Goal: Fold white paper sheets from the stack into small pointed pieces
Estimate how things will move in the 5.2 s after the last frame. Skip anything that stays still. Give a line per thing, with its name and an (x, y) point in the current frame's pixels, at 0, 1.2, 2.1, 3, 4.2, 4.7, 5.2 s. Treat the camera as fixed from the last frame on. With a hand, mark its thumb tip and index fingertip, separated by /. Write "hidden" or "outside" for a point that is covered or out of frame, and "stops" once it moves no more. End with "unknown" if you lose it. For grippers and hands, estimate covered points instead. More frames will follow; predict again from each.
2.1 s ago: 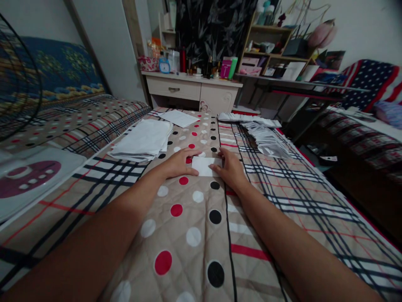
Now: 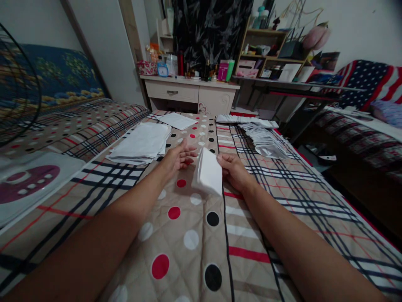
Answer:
folded white paper: (209, 171) (210, 146) (208, 149) (206, 160) stops
left hand: (191, 140)/(197, 152) (197, 152)/(193, 145) (193, 157)/(190, 143) (191, 165)/(197, 171) (196, 168)/(196, 168) (199, 164)/(192, 168) (199, 164)/(193, 161)
right hand: (216, 157)/(219, 166) (221, 154)/(220, 154) (217, 159)/(215, 162) (222, 163)/(227, 150) (217, 166)/(218, 166) stops

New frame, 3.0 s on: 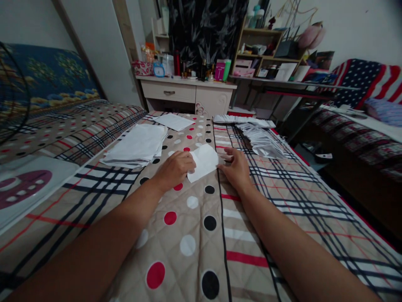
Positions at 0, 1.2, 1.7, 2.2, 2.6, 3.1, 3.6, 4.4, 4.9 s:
left hand: (188, 167)/(194, 173) (193, 170)/(192, 170) (196, 166)/(189, 169) (196, 166)/(190, 163) (203, 173)/(205, 170) (190, 165)/(198, 166) (200, 171)/(204, 171) stops
right hand: (219, 164)/(224, 151) (215, 167)/(215, 167) (212, 168)/(214, 168) (212, 169)/(214, 168) (225, 165)/(219, 157) (221, 164)/(214, 161) (216, 162)/(213, 160) (207, 162)/(208, 154) (207, 159)/(212, 148)

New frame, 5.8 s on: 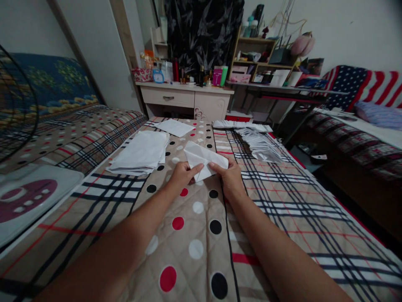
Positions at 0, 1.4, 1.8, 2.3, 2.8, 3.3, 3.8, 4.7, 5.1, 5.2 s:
folded white paper: (203, 160) (199, 154) (197, 159) (201, 163) (203, 167) (201, 170) stops
left hand: (206, 165)/(199, 174) (197, 156)/(194, 160) (207, 165)/(201, 159) (212, 171)/(207, 164) (198, 164)/(195, 164) (194, 172)/(193, 158) (194, 172)/(199, 162) (194, 169)/(199, 168) (195, 172)/(197, 173) (197, 171)/(196, 172)
right hand: (210, 163)/(217, 155) (200, 168)/(206, 175) (206, 164)/(209, 167) (210, 162)/(212, 168) (211, 166)/(213, 165) (214, 169)/(214, 158) (213, 169)/(208, 159) (209, 169)/(204, 164) (208, 169)/(208, 171) (208, 169)/(210, 170)

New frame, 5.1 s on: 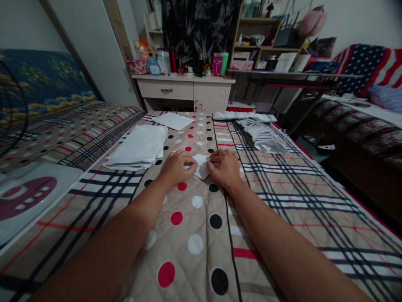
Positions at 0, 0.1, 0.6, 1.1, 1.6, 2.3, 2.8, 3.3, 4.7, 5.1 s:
folded white paper: (201, 166) (201, 165) (201, 164) (201, 154) (201, 160) (200, 159) (201, 160) (202, 152) (197, 148) (200, 147)
left hand: (195, 165)/(196, 167) (196, 165)/(195, 166) (195, 168)/(187, 148) (189, 154)/(189, 153) (181, 163)/(192, 161) (189, 161)/(187, 162) (188, 160)/(184, 157) (190, 155)/(181, 146) (182, 144)/(179, 152) (196, 151)/(191, 156)
right hand: (208, 163)/(208, 164) (208, 162)/(210, 163) (209, 163)/(214, 153) (216, 155)/(215, 155) (221, 163)/(213, 161) (217, 160)/(216, 163) (216, 164)/(217, 157) (212, 158)/(215, 160) (209, 156)/(213, 160) (212, 154)/(218, 159)

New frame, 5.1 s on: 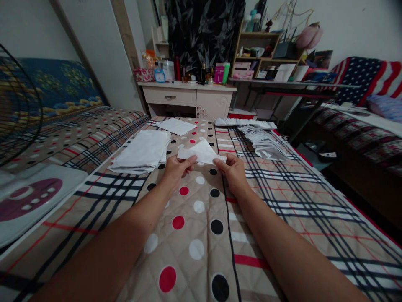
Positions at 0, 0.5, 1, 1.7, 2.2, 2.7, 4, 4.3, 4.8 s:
folded white paper: (202, 153) (209, 154) (207, 154) (206, 152) (203, 153) (200, 153) (200, 172) (206, 167) (210, 164)
left hand: (199, 156)/(193, 161) (209, 164)/(203, 162) (192, 153)/(199, 163) (204, 162)/(198, 152) (201, 160)/(195, 153) (198, 159)/(195, 150) (195, 167)/(199, 167) (201, 166)/(200, 147) (192, 172)/(208, 173)
right hand: (214, 159)/(219, 165) (209, 158)/(212, 165) (226, 154)/(225, 162) (227, 155)/(224, 162) (224, 155)/(221, 163) (220, 156)/(216, 166) (209, 168)/(205, 164) (215, 167)/(213, 166) (217, 166)/(218, 168)

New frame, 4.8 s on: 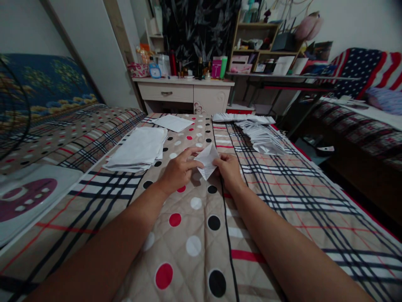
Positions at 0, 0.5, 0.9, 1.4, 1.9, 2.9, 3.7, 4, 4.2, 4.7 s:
folded white paper: (207, 160) (201, 158) (200, 161) (199, 167) (201, 166) (201, 171) (203, 168) (203, 167) (204, 167) (205, 170)
left hand: (188, 169)/(205, 170) (202, 166)/(197, 165) (202, 164)/(196, 163) (200, 157)/(199, 159) (203, 169)/(203, 151) (191, 157)/(192, 158) (197, 162)/(197, 159) (197, 162)/(197, 164) (197, 162)/(197, 165) (199, 163)/(198, 168)
right hand: (215, 162)/(215, 164) (210, 153)/(214, 166) (203, 161)/(204, 161) (204, 158)/(207, 169) (205, 157)/(209, 169) (204, 161)/(214, 171) (205, 160)/(212, 171) (204, 158)/(214, 170) (203, 159)/(213, 171) (206, 158)/(214, 171)

